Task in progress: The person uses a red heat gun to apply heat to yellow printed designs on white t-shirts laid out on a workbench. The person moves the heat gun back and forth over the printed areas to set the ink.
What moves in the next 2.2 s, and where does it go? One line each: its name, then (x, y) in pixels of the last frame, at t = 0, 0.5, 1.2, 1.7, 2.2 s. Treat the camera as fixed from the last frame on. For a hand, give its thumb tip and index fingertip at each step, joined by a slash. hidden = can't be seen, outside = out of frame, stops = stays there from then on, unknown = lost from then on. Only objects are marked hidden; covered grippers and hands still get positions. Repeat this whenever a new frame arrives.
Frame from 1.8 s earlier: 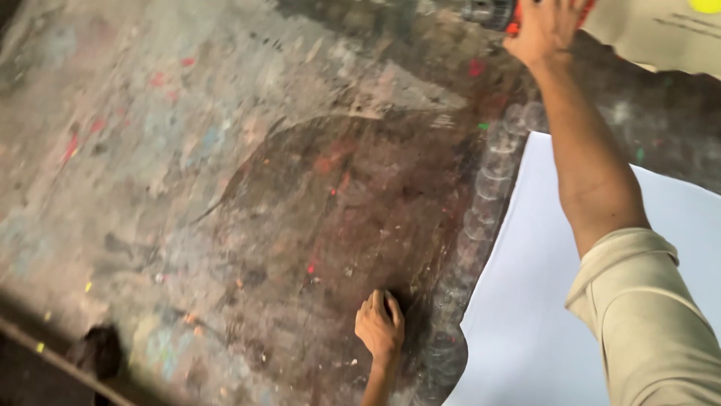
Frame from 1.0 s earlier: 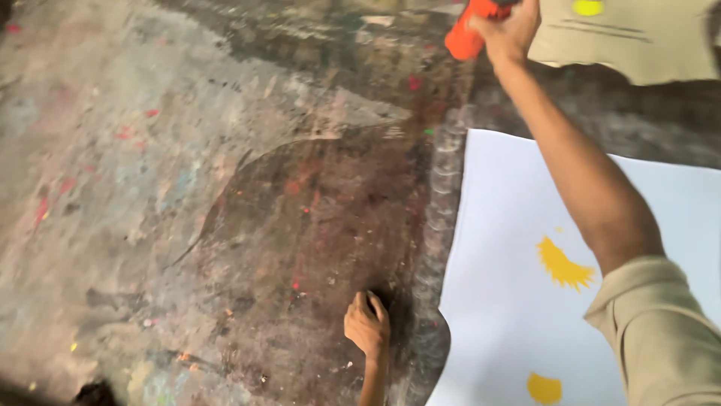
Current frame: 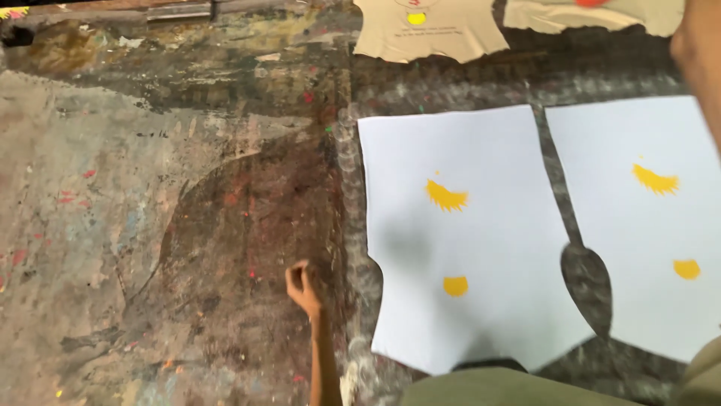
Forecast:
red heat gun: (488, 161) outside outside outside outside
black power cord: hidden hidden hidden outside (652, 304)
left hand: (310, 263)/(311, 263) (652, 356)/(640, 294) outside outside outside
right hand: (647, 21)/outside (701, 377)/outside outside outside outside

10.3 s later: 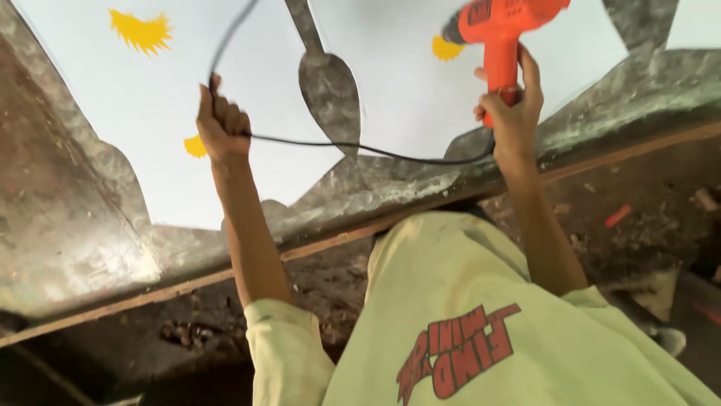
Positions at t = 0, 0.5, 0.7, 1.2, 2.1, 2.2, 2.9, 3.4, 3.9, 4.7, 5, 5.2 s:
red heat gun: (502, 25) (498, 27) (485, 22) (520, 13) outside outside outside outside outside outside outside outside
black power cord: (327, 143) (317, 120) (316, 105) (324, 101) (319, 60) (324, 57) (341, 58) (344, 58) (345, 69) (341, 56) (336, 53) (342, 72)
left hand: (201, 90)/(216, 86) (199, 40)/(216, 42) (201, 30)/(217, 32) (207, 22)/(223, 24) (190, 2)/(211, 9) (201, 2)/(220, 12) (240, 6)/(247, 24) (239, 4)/(248, 21) (237, 3)/(245, 22) (238, 7)/(248, 25) outside/(243, 13) outside/(252, 12)
right hand: (483, 100)/(514, 48) (484, 100)/(512, 46) (468, 96)/(495, 43) (492, 86)/(530, 34) outside outside unknown

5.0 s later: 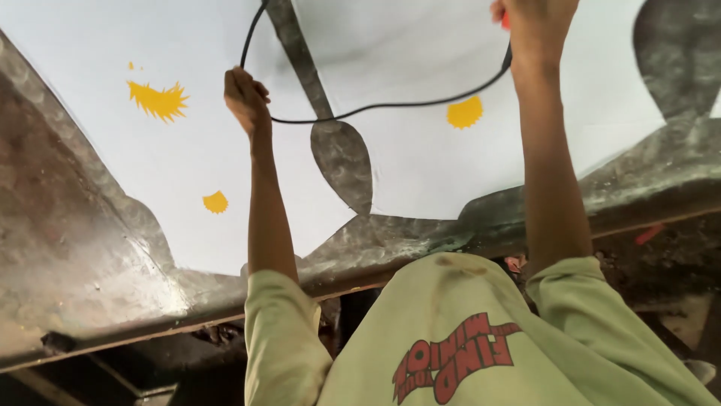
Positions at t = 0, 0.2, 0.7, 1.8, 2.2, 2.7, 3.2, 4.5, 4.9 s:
red heat gun: (533, 8) (538, 9) (543, 145) outside outside outside outside outside outside
black power cord: (349, 114) (355, 141) (385, 227) (667, 55) outside outside outside (704, 50) outside
left hand: (240, 67)/(255, 82) (246, 76)/(263, 91) (308, 153)/(325, 156) (575, 166)/(601, 141) (656, 116)/(693, 89) (687, 88)/outside (639, 73)/(672, 43) (607, 41)/(629, 12) (621, 28)/outside

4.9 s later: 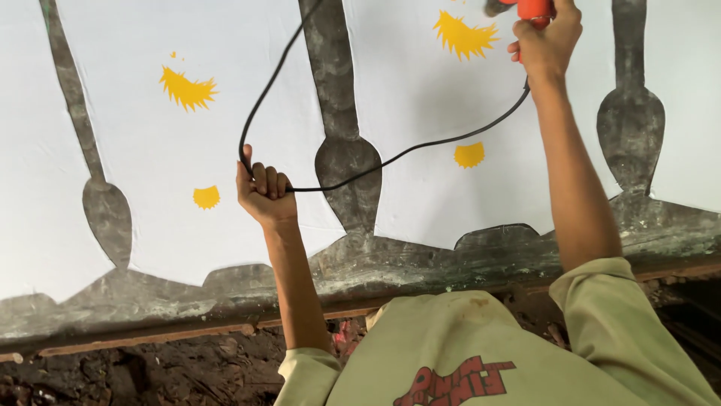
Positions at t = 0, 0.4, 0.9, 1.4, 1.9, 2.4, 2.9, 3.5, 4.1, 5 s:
red heat gun: (530, 9) (493, 12) (507, 20) (542, 27) (520, 22) (498, 11) (519, 59) (696, 282) outside outside
black power cord: (321, 189) (320, 189) (329, 194) (326, 188) (320, 193) (320, 194) (331, 227) (449, 292) (598, 179) (714, 243)
left hand: (238, 164)/(247, 149) (241, 164)/(250, 149) (249, 166)/(258, 151) (246, 162)/(254, 148) (240, 166)/(249, 150) (237, 165)/(247, 149) (242, 203)/(252, 187) (388, 238)/(408, 226) (557, 241)/(579, 226) (659, 214)/(680, 194)
right hand: (520, 22)/(530, 5) (491, 25)/(497, 12) (515, 59)/(520, 25) (533, 51)/(546, 23) (517, 42)/(526, 12) (501, 43)/(510, 13) (520, 113)/(528, 80) (668, 312)/(688, 296) outside outside

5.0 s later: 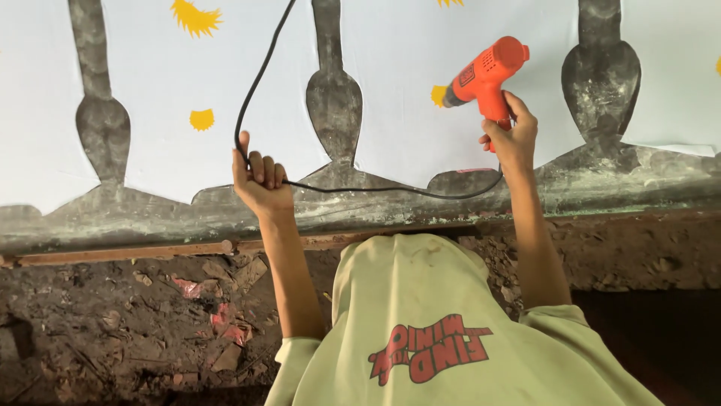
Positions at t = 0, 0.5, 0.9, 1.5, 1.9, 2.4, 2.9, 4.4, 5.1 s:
red heat gun: (488, 78) (481, 79) (511, 0) outside outside outside outside (671, 154) outside
black power cord: (315, 189) (306, 178) (304, 138) (296, 93) (298, 94) (306, 97) (306, 94) (399, 156) (599, 158)
left hand: (235, 152)/(248, 136) (233, 131)/(247, 116) (234, 97)/(247, 83) (226, 54)/(239, 39) (229, 50)/(242, 35) (241, 54)/(254, 40) (244, 50)/(257, 36) (348, 85)/(363, 76) (547, 105)/(555, 90)
right hand: (486, 122)/(499, 91) (481, 126)/(492, 95) (497, 44)/(514, 21) outside outside outside outside (641, 194)/(669, 177) outside

